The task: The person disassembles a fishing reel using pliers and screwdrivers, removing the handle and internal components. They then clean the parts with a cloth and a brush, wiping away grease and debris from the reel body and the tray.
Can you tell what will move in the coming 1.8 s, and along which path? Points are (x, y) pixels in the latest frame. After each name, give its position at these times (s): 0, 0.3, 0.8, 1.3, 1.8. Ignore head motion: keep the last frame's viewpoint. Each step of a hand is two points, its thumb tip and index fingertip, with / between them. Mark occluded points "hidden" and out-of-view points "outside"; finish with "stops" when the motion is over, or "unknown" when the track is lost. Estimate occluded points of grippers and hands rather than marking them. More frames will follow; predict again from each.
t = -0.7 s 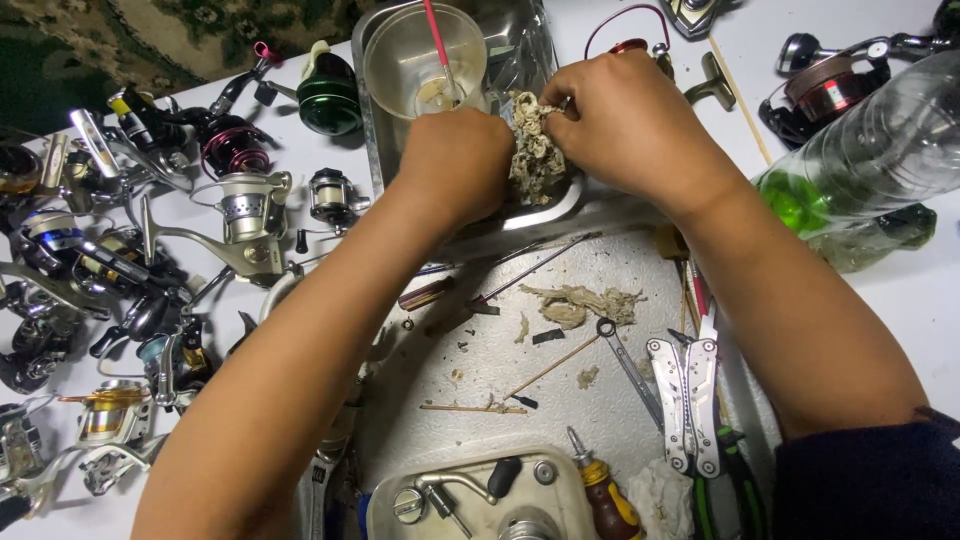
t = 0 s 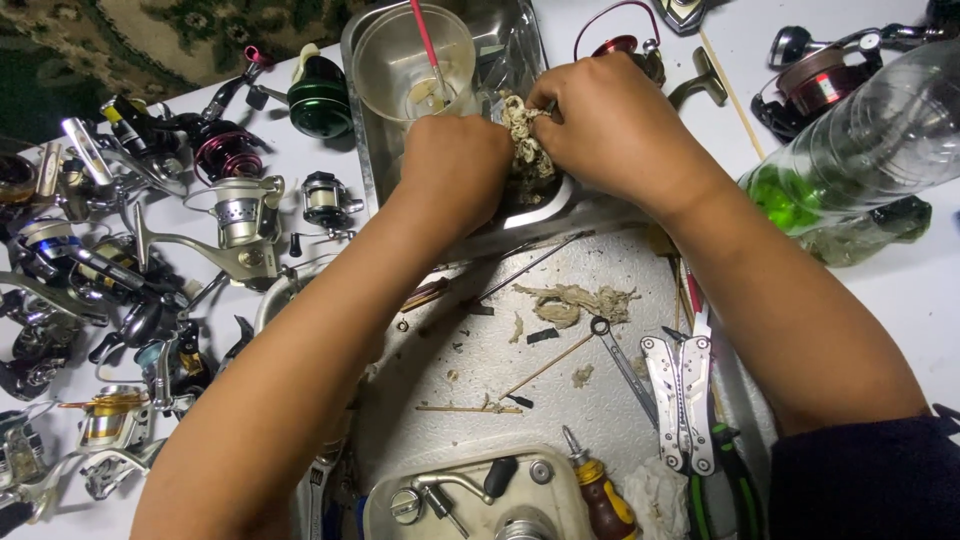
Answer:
crumpled dirty tissue wad: (526, 147) (512, 159) (519, 177) (536, 173) (501, 180)
left hand: (477, 174)/(481, 169) (479, 181)/(476, 179) (490, 175)/(485, 183) (521, 183)/(513, 170) (356, 204)/(384, 186)
right hand: (540, 117)/(531, 108) (524, 139)/(516, 122) (524, 151)/(513, 145) (548, 118)/(553, 126) (536, 150)/(551, 149)

